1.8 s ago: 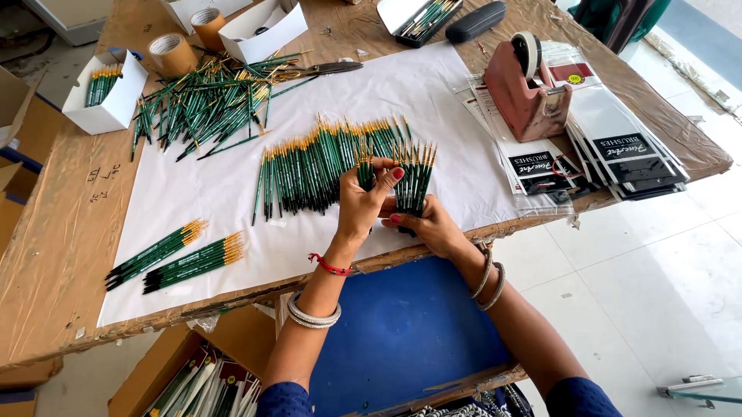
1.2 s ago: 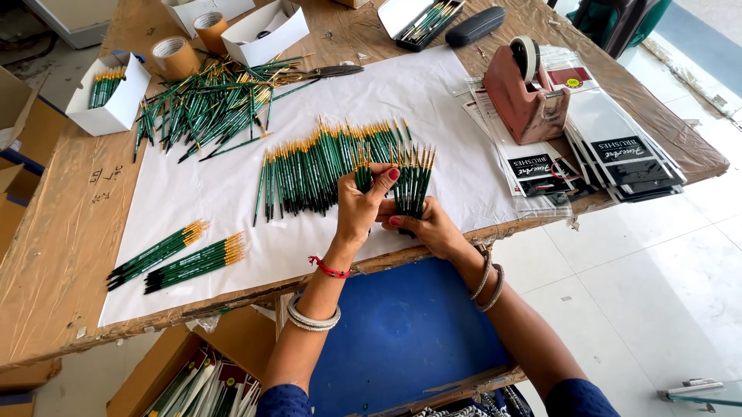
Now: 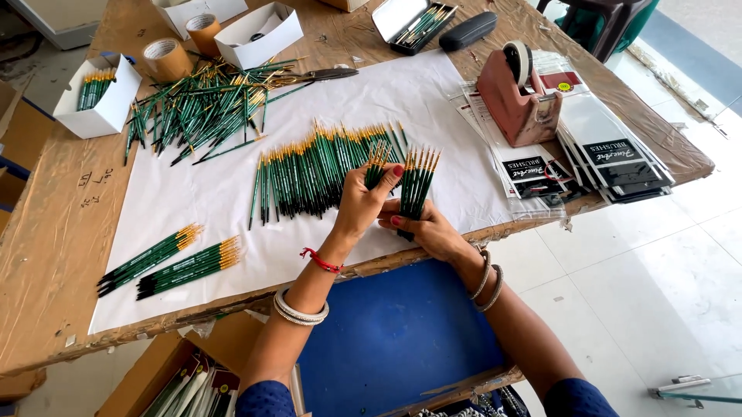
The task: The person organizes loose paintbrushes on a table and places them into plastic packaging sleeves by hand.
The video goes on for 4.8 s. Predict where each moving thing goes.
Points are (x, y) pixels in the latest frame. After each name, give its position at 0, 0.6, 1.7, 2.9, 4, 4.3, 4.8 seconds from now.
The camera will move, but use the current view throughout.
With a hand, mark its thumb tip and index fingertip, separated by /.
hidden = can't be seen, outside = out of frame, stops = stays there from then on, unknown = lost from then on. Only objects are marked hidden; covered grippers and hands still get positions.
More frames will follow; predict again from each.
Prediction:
bunch of green paintbrushes: (406, 188) (401, 189) (368, 190) (313, 238) (292, 246) stops
bunch of green paintbrushes: hidden hidden hidden (421, 153) (409, 192) stops
left hand: (400, 172)/(404, 174) (403, 177)/(397, 177) (383, 175)/(390, 178) (351, 251)/(318, 223) (424, 212)/(423, 199) (427, 215)/(432, 203) (362, 170)/(377, 166)
right hand: (392, 221)/(379, 207) (391, 221)/(385, 220) (397, 228)/(382, 206) (408, 145)/(428, 137) (403, 224)/(397, 210) (399, 231)/(391, 221) (396, 228)/(383, 221)

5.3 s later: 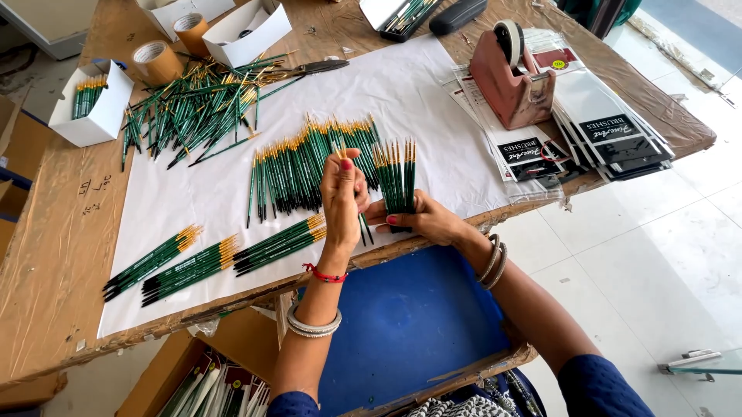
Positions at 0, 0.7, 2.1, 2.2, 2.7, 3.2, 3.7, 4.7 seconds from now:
bunch of green paintbrushes: (392, 188) (375, 190) (362, 188) (360, 190) (318, 217) (375, 216) (370, 206) (370, 225)
bunch of green paintbrushes: hidden hidden hidden hidden hidden hidden (401, 136) (404, 192)
left hand: (357, 165)/(365, 161) (359, 164)/(369, 169) (377, 167)/(383, 171) (375, 169)/(385, 173) (351, 192)/(355, 199) (421, 225)/(382, 214) (415, 212)/(385, 198) (418, 206)/(421, 202)
right hand: (386, 220)/(368, 210) (387, 222)/(369, 210) (389, 222)/(371, 210) (388, 221)/(370, 211) (390, 217)/(371, 195) (393, 140)/(409, 143) (390, 129)/(401, 129) (401, 227)/(396, 219)

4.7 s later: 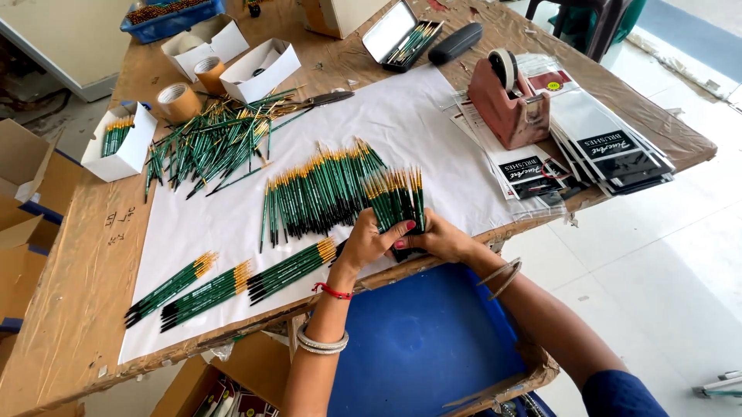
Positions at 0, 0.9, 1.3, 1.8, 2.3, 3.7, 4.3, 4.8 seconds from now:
bunch of green paintbrushes: (398, 208) (392, 213) (396, 207) (397, 203) (394, 203) (379, 205) (441, 195) (439, 207)
left hand: (411, 220)/(413, 216) (414, 232)/(412, 225) (398, 222)/(397, 211) (364, 193)/(366, 187) (374, 192)/(374, 193) (374, 188)/(383, 194) (472, 204)/(440, 195) (477, 209)/(454, 199)
right hand: (398, 242)/(393, 234) (396, 248)/(390, 238) (394, 244)/(386, 234) (389, 238)/(379, 221) (388, 238)/(376, 220) (393, 231)/(382, 226) (485, 117)/(475, 131) (383, 160)/(405, 153)

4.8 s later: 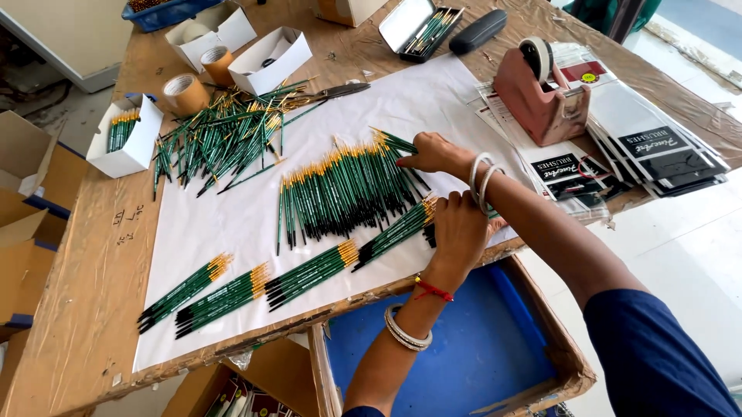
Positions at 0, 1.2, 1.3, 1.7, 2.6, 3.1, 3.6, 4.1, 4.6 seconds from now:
bunch of green paintbrushes: (464, 220) (484, 221) (485, 221) (473, 227) stops
bunch of green paintbrushes: (406, 151) (451, 85) (501, 72) (558, 186) (396, 229) (393, 226) (390, 230) stops
left hand: (506, 223)/(481, 212) (495, 208)/(443, 199) (493, 206)/(441, 200) (500, 221)/(482, 203) (424, 251)/(425, 233) (420, 247)/(420, 237) (420, 253)/(424, 236) (421, 253)/(421, 237) (400, 247)/(406, 239)
right hand: (398, 166)/(422, 158) (445, 99)/(449, 98) (487, 86)/(485, 81) (546, 192)/(535, 194) (400, 258)/(393, 247) (396, 263)/(392, 258) (396, 266)/(392, 254) (396, 271)/(385, 250) (392, 266)/(385, 256)

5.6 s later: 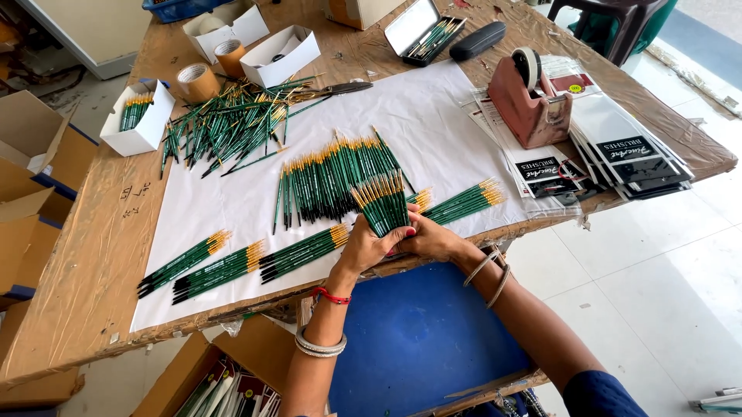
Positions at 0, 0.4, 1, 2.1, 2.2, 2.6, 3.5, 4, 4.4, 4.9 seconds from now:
bunch of green paintbrushes: (384, 208) (384, 207) (385, 205) (397, 208) (396, 208) (397, 211) (394, 208) (377, 206) (374, 207) (358, 238)
single green paintbrush: hidden hidden hidden (270, 125) (267, 128) (258, 142) (236, 174) stops
left hand: (412, 228)/(415, 216) (410, 225)/(413, 211) (400, 213)/(404, 212) (279, 131)/(279, 109) (303, 147)/(307, 135) (377, 209)/(374, 201) (384, 195)/(384, 195) (380, 189)/(386, 192) (395, 192)/(398, 191) (377, 224)/(372, 247)
right hand: (390, 249)/(383, 227) (392, 241)/(386, 231) (390, 242)/(386, 233) (392, 240)/(381, 240) (390, 243)/(379, 240) (389, 245)/(379, 234) (390, 242)/(379, 230) (388, 240)/(376, 230) (389, 241)/(374, 230) (408, 164)/(412, 168)

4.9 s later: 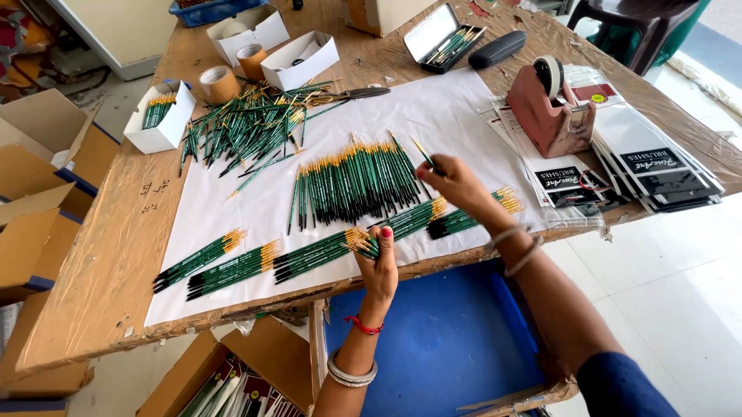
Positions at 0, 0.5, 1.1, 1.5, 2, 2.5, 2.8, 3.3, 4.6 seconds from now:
bunch of green paintbrushes: (370, 246) (359, 232) (357, 237) (383, 177) (456, 144) (474, 160) stops
bunch of green paintbrushes: hidden (396, 171) (442, 184) (430, 219) (436, 227) (425, 225) (391, 234) (387, 234) (395, 235)
left hand: (388, 230)/(382, 254) (378, 221)/(382, 244) (370, 225)/(377, 245) (387, 183)/(378, 203) (465, 150)/(446, 142) (417, 150)/(417, 149) (402, 259)/(421, 236) (416, 258)/(422, 246) (420, 255)/(423, 241)
right hand: (418, 171)/(423, 175) (383, 158)/(401, 153) (424, 187)/(419, 178) (424, 234)/(417, 241) (419, 247)/(409, 245) (413, 246)/(402, 246) (387, 259)/(386, 254) (391, 273)/(383, 245) (397, 274)/(391, 251)

